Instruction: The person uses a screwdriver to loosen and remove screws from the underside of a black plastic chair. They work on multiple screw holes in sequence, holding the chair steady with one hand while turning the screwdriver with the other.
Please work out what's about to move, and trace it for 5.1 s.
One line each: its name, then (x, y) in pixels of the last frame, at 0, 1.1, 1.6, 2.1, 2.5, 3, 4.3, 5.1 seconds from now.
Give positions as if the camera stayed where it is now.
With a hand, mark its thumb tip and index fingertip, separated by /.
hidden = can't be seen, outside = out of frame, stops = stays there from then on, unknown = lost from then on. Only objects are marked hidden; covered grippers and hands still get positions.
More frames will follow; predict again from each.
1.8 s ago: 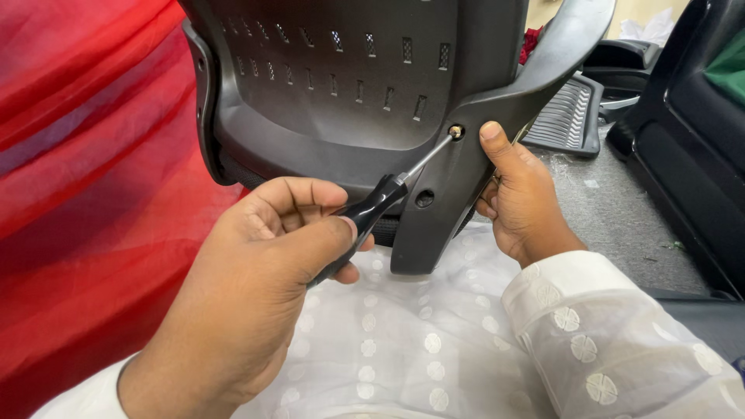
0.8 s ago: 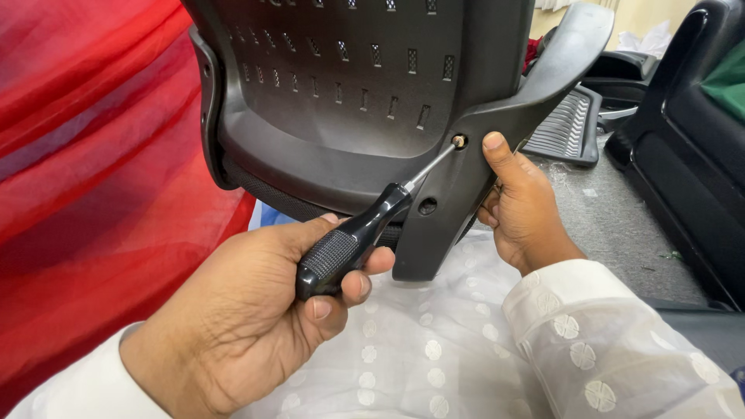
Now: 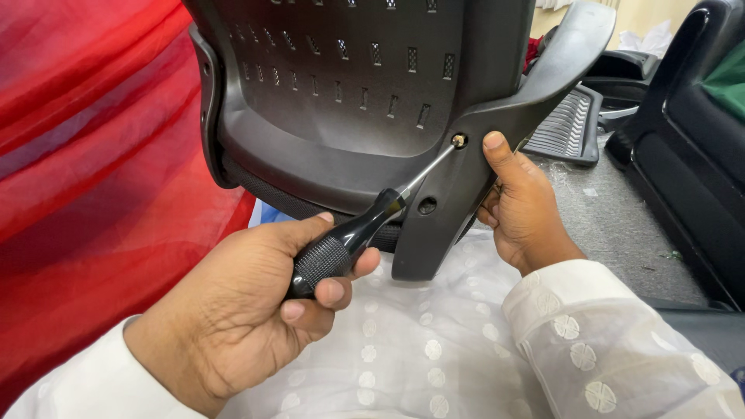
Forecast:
black-handled screwdriver: (370, 221) (373, 220) (383, 229) (381, 230) (376, 225) (374, 222) (348, 226) (349, 235)
left hand: (334, 215)/(365, 233) (330, 231)/(350, 248) (341, 233)/(363, 253) (339, 238)/(361, 258) (355, 234)/(365, 248) (348, 217)/(368, 245) (317, 238)/(345, 261) (318, 245)/(346, 267)
right hand: (497, 130)/(467, 161) (498, 130)/(464, 162) (497, 131)/(467, 161) (496, 130)/(468, 162) (499, 145)/(527, 149) (450, 151)/(458, 132) (455, 142)/(451, 137) (456, 148)/(459, 141)

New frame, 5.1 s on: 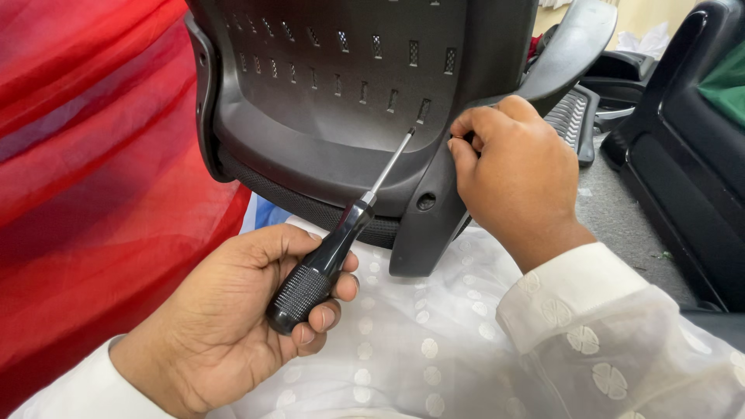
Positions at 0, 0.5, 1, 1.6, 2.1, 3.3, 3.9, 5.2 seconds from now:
black-handled screwdriver: (347, 230) (348, 234) (342, 231) (339, 280) (347, 277) (353, 276) (350, 273) (348, 271)
long brass-colored screw: hidden hidden (491, 124) (580, 188) (537, 197) hidden hidden hidden
left hand: (316, 240)/(343, 264) (316, 245)/(344, 268) (306, 241)/(334, 265) (297, 293)/(317, 317) (312, 293)/(329, 314) (322, 291)/(342, 307) (352, 304)/(339, 287) (333, 290)/(335, 288)
right hand: (456, 144)/(459, 137) (456, 143)/(461, 136) (525, 108)/(518, 120) (574, 167)/(569, 150) (527, 168)/(524, 147) (499, 133)/(518, 158) (497, 131)/(505, 160) (485, 143)/(493, 178)

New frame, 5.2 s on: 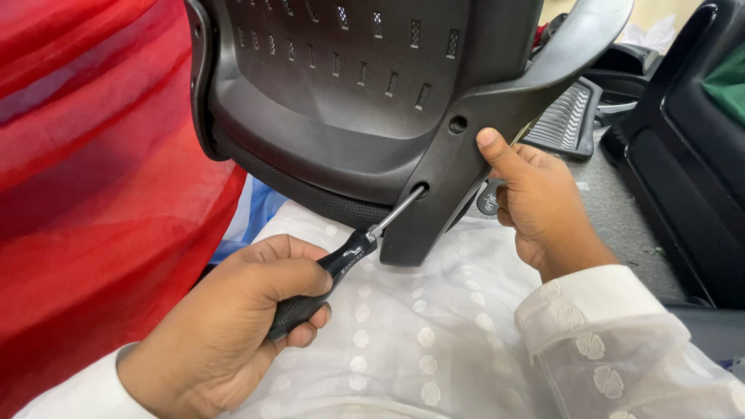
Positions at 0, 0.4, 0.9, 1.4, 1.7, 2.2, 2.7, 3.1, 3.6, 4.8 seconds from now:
left hand: (327, 277)/(330, 275) (344, 285)/(344, 246) (337, 271)/(343, 259) (329, 294)/(327, 274) (327, 280)/(324, 251) (325, 268)/(335, 283) (314, 297)/(308, 275) (338, 307)/(342, 245) (324, 286)/(333, 272) (326, 269)/(333, 279)

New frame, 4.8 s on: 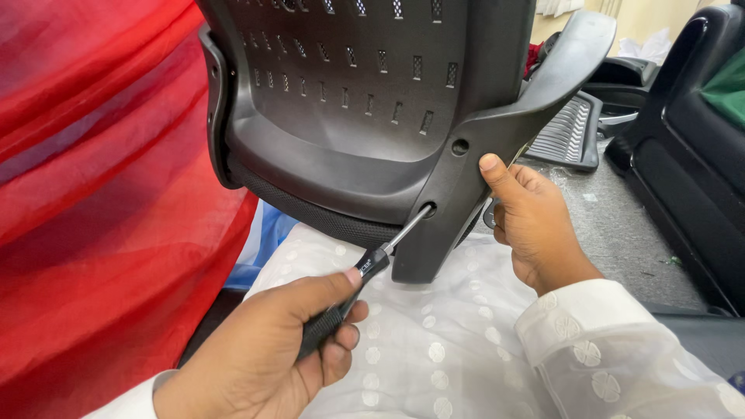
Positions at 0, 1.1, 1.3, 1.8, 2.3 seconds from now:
left hand: (341, 286)/(347, 296) (345, 285)/(354, 297) (352, 308)/(340, 289) (344, 283)/(363, 305) (362, 305)/(355, 285)

